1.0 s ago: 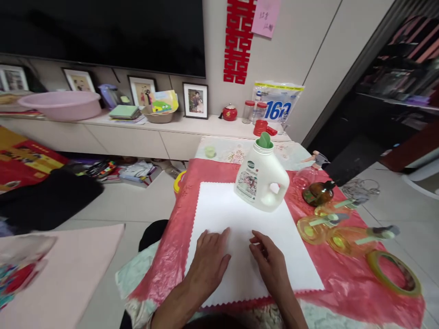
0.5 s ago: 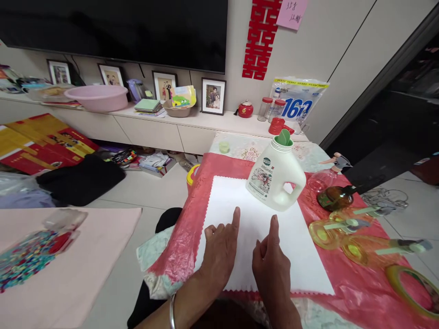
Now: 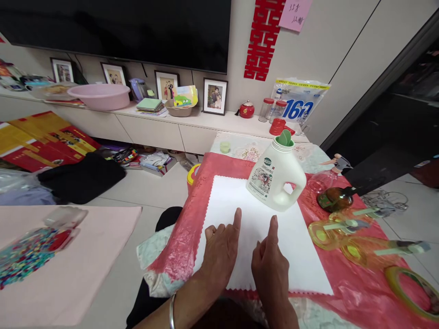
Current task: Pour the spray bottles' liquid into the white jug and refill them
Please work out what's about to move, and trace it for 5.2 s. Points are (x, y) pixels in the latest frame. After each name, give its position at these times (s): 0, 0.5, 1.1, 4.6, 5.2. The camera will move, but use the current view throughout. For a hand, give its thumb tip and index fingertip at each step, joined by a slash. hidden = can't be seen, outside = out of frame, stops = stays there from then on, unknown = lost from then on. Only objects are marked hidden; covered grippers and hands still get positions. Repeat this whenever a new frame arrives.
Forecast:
smooth yellow spray bottle: (325, 235) (325, 235) (325, 235) (239, 238) (245, 245)
grey and pale green spray head: (350, 225) (350, 225) (350, 225) hidden (216, 189)
left hand: (224, 235)/(237, 212) (225, 236)/(237, 212) (226, 236)/(237, 213) (236, 220)/(234, 197) (250, 258)/(243, 225)

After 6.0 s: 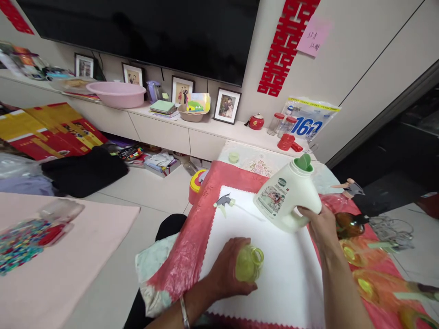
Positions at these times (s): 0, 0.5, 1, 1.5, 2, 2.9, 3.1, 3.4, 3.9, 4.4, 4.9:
white jug with green spout: (288, 196) (302, 233) (287, 238) stops
smooth yellow spray bottle: (248, 263) (246, 268) (264, 286) (303, 308) (384, 284) (366, 232) (363, 229) (362, 225) (371, 224) (376, 221) (379, 218)
left hand: (252, 293)/(249, 243) (253, 298)/(247, 242) outside/(262, 248) outside/(285, 256) (236, 239)/(243, 222) (236, 247)/(245, 232) stops
right hand: (298, 206)/(303, 198) (320, 249)/(324, 230) (320, 270)/(331, 241) unknown

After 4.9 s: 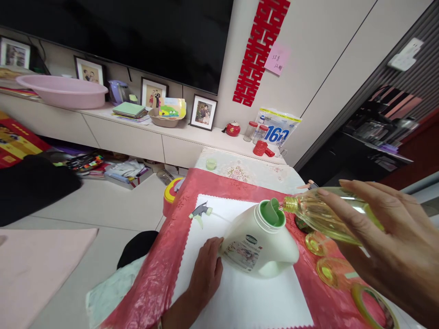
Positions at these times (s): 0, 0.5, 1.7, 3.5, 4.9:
smooth yellow spray bottle: (329, 214) (325, 209) (319, 207) hidden (224, 298)
grey and pale green spray head: (200, 211) (200, 211) (200, 211) (196, 210) (189, 252)
left hand: (214, 258)/(222, 240) (214, 258)/(221, 240) (214, 258)/(221, 241) (194, 214)/(200, 208) (193, 264)/(206, 249)
right hand: (348, 227)/(325, 197) (348, 221)/(320, 195) (354, 223)/(311, 202) unknown

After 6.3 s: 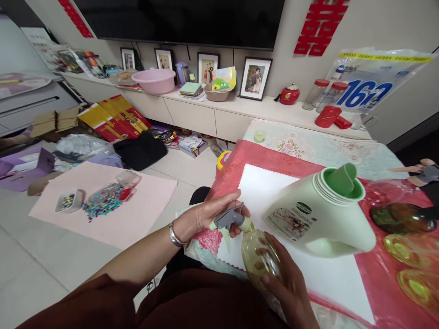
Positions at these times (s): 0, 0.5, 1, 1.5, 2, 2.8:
smooth yellow spray bottle: (261, 259) (255, 255) (259, 251) (253, 246) (245, 224) (246, 230)
grey and pale green spray head: (230, 218) (226, 211) (235, 202) (239, 195) (225, 182) (241, 178)
left hand: (243, 195)/(246, 218) (243, 225)/(245, 214) (247, 211)/(252, 209) (243, 206)/(252, 207) (233, 188)/(237, 189) (237, 192)/(244, 193)
right hand: (265, 269)/(267, 236) (264, 265)/(259, 233) (260, 257)/(267, 232) (268, 247)/(256, 225) (241, 243)/(265, 221) (264, 242)/(250, 223)

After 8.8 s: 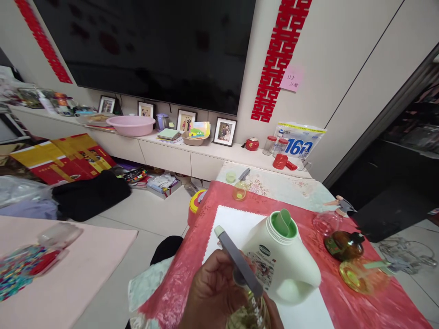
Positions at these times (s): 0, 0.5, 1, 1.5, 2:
ribbed yellow spray bottle: hidden hidden (362, 289) (339, 244) (331, 230)
grey and pale green spray head: (239, 260) (194, 222) (218, 249) (222, 257) (223, 257)
left hand: (249, 296)/(241, 265) (201, 231)/(198, 222) (221, 265)/(225, 249) (225, 269)/(228, 259) (225, 270)/(228, 259)

